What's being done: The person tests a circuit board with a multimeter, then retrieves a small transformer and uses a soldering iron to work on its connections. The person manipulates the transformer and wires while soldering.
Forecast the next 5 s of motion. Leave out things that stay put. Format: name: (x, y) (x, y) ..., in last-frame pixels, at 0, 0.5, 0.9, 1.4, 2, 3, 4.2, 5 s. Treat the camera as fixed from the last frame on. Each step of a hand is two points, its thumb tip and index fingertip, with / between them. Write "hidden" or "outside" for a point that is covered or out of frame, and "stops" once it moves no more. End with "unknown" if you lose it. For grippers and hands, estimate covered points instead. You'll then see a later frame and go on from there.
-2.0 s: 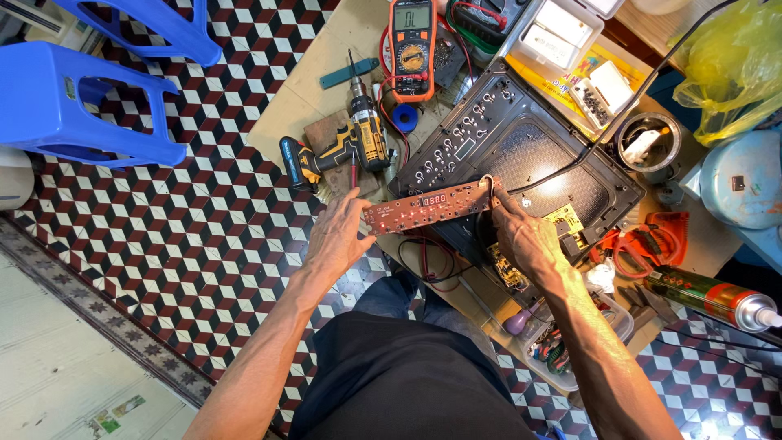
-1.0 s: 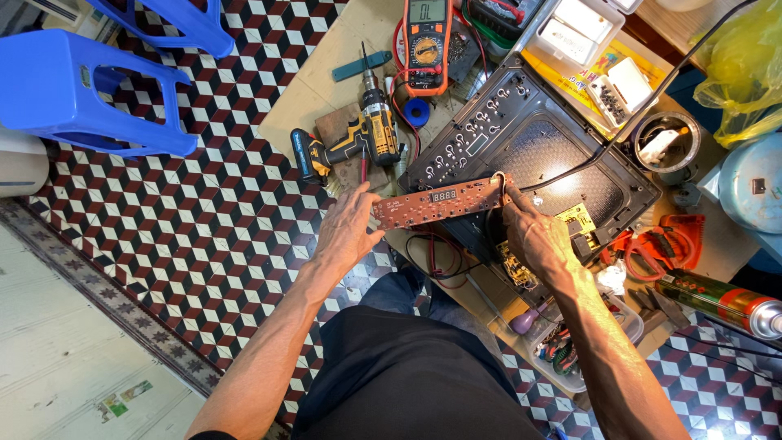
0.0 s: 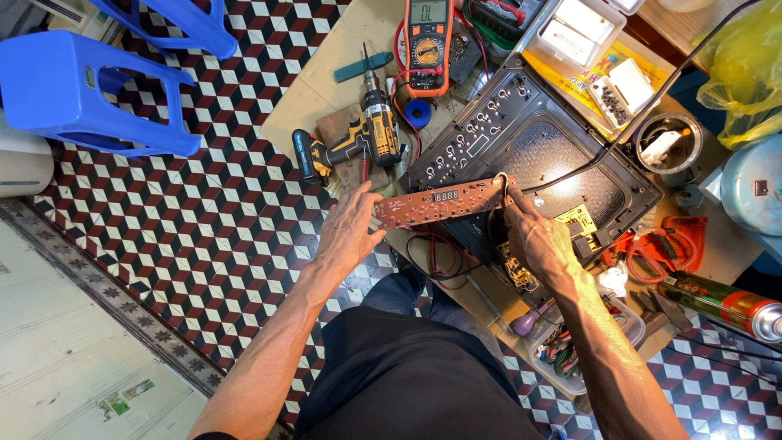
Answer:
right hand: (518, 226)/(509, 206) (518, 228)/(509, 205) (517, 226)/(508, 205) (519, 225)/(510, 205) (518, 226)/(508, 207) (516, 237)/(510, 223) (448, 271)/(447, 261) (423, 247)/(425, 230)

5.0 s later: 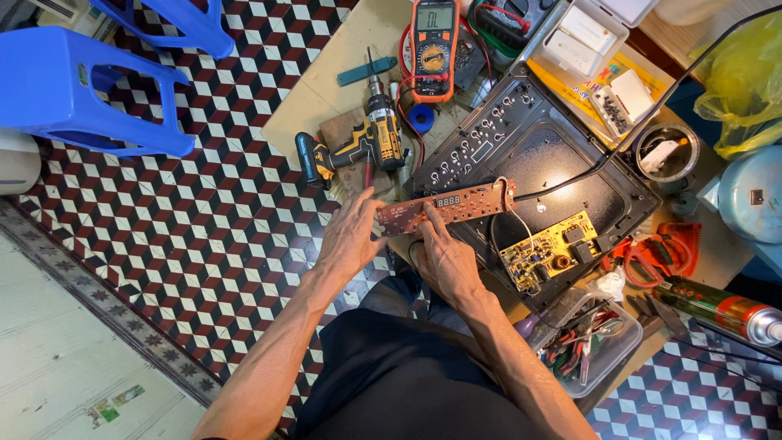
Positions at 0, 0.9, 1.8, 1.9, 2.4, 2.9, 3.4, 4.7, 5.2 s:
right hand: (423, 250)/(425, 233) (420, 247)/(424, 231) (422, 252)/(427, 237) (422, 252)/(426, 236) (428, 254)/(430, 240) (468, 266)/(469, 250) (467, 266)/(469, 252) (475, 258)/(477, 237) (477, 257)/(478, 238)

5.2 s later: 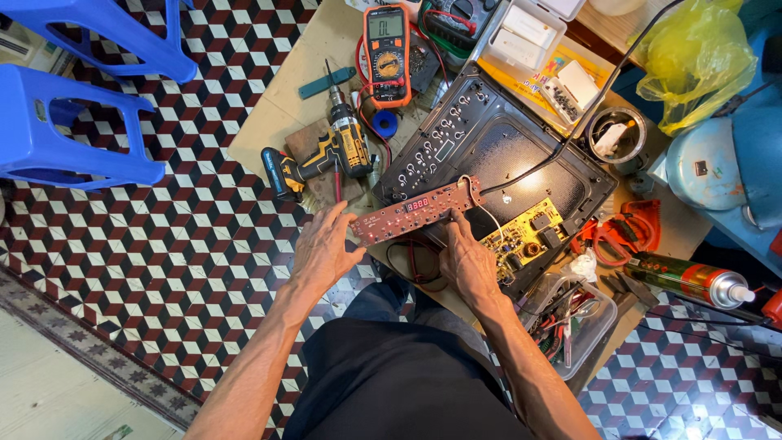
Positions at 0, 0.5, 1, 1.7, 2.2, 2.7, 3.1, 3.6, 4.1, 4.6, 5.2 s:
right hand: (452, 251)/(451, 232) (456, 246)/(459, 228) (457, 232)/(459, 230) (458, 244)/(461, 231) (408, 264)/(407, 255) (411, 272)/(407, 258) (410, 273)/(407, 258) (403, 277)/(395, 264) (403, 276)/(397, 262) (392, 278)/(386, 262) (438, 269)/(435, 256)

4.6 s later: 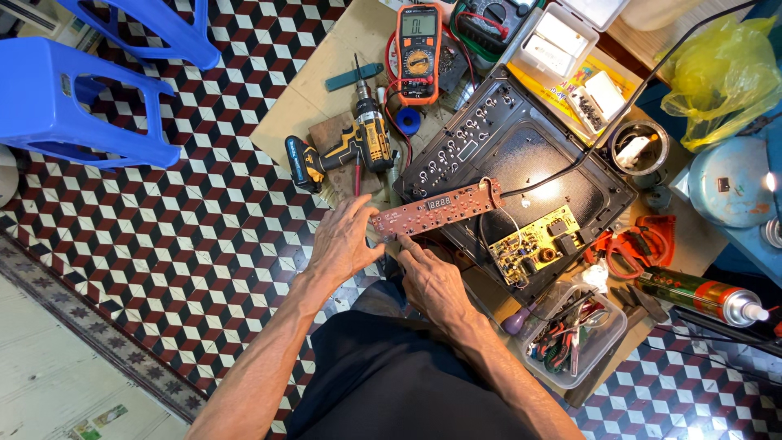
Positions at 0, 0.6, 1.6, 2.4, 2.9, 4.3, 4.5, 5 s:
reddish-brown display circuit board: (434, 210) (445, 216) (443, 211) (439, 215) (445, 210) (447, 219) (455, 232) (547, 223)
black power cord with plug: (612, 122) (612, 122) (612, 122) (612, 122) (612, 122) (612, 122) (612, 122) (733, 95)
left hand: (382, 249)/(373, 213) (387, 250)/(381, 214) (385, 245)/(378, 206) (384, 246)/(377, 207) (385, 240)/(380, 201) (393, 249)/(387, 206) (417, 241)/(410, 204) (719, 189)/(734, 163)
right hand: (409, 276)/(405, 260) (459, 269)/(457, 256) (501, 220)/(502, 198) (497, 229)/(496, 222) (520, 276)/(529, 261) (527, 322)/(542, 300) (568, 336)/(590, 313) outside

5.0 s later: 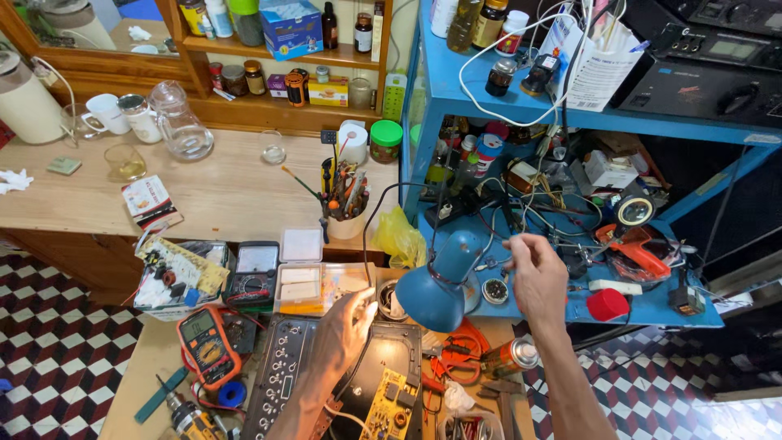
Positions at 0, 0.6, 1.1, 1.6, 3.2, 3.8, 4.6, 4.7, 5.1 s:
reddish-brown display circuit board: (324, 420) (324, 420) (324, 420) (324, 420) (324, 420) (286, 433) (276, 425) stops
black power cord with plug: (365, 251) (369, 199) (363, 199) (361, 202) (327, 213) (321, 324) (370, 334) (351, 340) (265, 364)
left hand: (373, 310)/(369, 293) (425, 239)/(414, 210) (430, 237)/(421, 213) (430, 245)/(419, 216) (257, 290)/(270, 288) outside (304, 378)/(267, 364) (276, 361)/(268, 358) (263, 366)/(259, 344)
right hand: (516, 240)/(508, 243) (438, 211)/(444, 205) (431, 212)/(439, 213) (433, 213)/(442, 216) (438, 220)/(458, 216) (440, 394)/(470, 389) outside outside outside

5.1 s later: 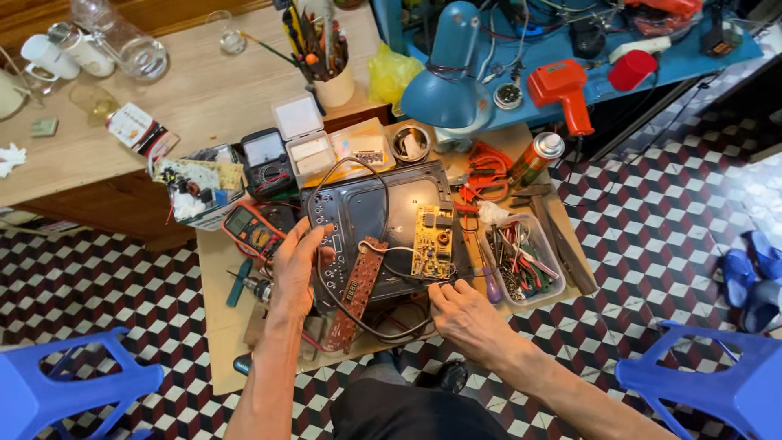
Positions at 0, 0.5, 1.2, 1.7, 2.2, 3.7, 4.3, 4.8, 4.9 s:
reddish-brown display circuit board: (356, 295) (356, 295) (356, 295) (356, 295) (356, 295) (351, 254) (354, 234) (372, 225) (372, 225)
black power cord with plug: (312, 208) (352, 202) (315, 185) (301, 180) (302, 216) (342, 197) (321, 211) (357, 187) (359, 180)
left hand: (316, 225)/(307, 214) (325, 263)/(316, 257) (317, 241)/(322, 248) (314, 233)/(317, 240) (321, 255)/(324, 259) (330, 274)/(334, 245) (363, 270)/(367, 240) (332, 186)/(314, 160) (330, 194)/(318, 171)
right hand: (451, 320)/(449, 307) (427, 218)/(419, 207) (364, 307)/(369, 309) (345, 320)/(358, 306) (374, 246)/(369, 253) (407, 208)/(400, 216) (384, 240)/(375, 250) (379, 246)/(380, 264) (385, 247)/(387, 265)

